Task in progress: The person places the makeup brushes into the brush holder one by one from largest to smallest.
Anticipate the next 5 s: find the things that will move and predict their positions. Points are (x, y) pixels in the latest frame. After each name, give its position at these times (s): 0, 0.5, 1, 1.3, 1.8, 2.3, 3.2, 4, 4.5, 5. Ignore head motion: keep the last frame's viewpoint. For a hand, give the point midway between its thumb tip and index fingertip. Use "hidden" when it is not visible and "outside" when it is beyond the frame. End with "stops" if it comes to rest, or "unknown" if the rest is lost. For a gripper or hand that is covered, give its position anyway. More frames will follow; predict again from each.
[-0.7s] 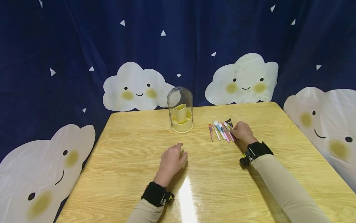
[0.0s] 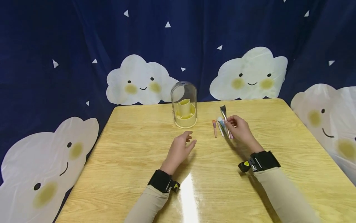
gold fan makeup brush: (226, 118) (202, 128) (203, 129) (193, 117) (183, 94) (184, 93) (188, 102) stops
left hand: (196, 137) (205, 128) (205, 127) (194, 113) (186, 92) (186, 92) (190, 102) (190, 103) (189, 106) (189, 107)
right hand: (227, 122) (206, 133) (206, 134) (210, 137) (211, 140) (210, 143) (210, 144) (210, 145) stops

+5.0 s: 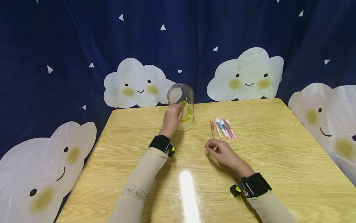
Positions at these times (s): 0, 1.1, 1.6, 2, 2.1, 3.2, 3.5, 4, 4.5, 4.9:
gold fan makeup brush: (185, 105) (183, 105) (183, 106) (174, 107) stops
left hand: (185, 108) (184, 108) (185, 108) (188, 118) (189, 122) (184, 122) stops

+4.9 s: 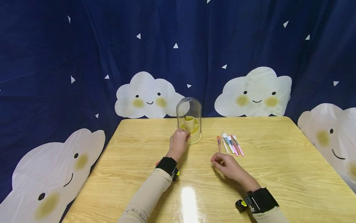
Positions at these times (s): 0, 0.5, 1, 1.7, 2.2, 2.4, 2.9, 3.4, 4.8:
blue-handled fluffy makeup brush: (227, 140) (227, 140) (227, 140) (227, 140) (227, 140) (227, 140) (227, 140) (227, 138) (208, 113)
left hand: (191, 136) (190, 136) (194, 136) (189, 135) (191, 136) (192, 136) (189, 137) (192, 152) (195, 155)
right hand: (214, 163) (214, 163) (215, 162) (215, 162) (218, 162) (218, 162) (231, 145) (230, 142) (209, 117)

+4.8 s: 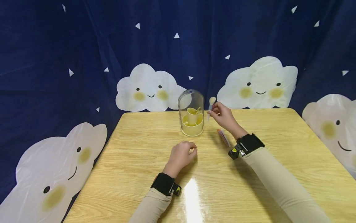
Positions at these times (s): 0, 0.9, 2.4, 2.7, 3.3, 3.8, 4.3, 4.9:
blue-handled fluffy makeup brush: (211, 107) (201, 110) (199, 115) (198, 115) (197, 114) (196, 109) stops
left hand: (198, 149) (193, 146) (194, 150) (194, 150) (193, 150) (188, 130) (190, 131) (191, 132)
right hand: (211, 111) (203, 114) (203, 117) (203, 116) (203, 118) (203, 122) stops

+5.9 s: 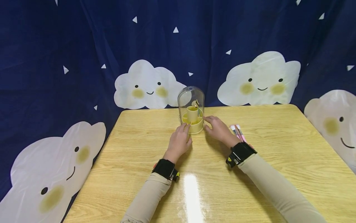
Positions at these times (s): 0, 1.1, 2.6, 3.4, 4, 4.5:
pink makeup brush with pink-tipped bristles: (241, 133) (241, 133) (242, 132) (211, 109) (201, 110) (200, 113)
left hand: (192, 131) (194, 132) (197, 143) (195, 146) (193, 147) (193, 147)
right hand: (205, 121) (206, 120) (245, 138) (212, 112) (202, 112) (201, 117)

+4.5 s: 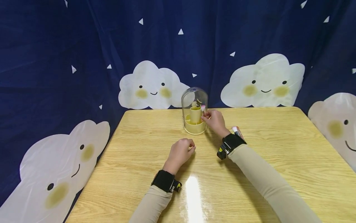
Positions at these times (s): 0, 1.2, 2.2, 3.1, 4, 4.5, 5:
right hand: (204, 117) (206, 117) (206, 118) (210, 118) (242, 140) (241, 140) (235, 130)

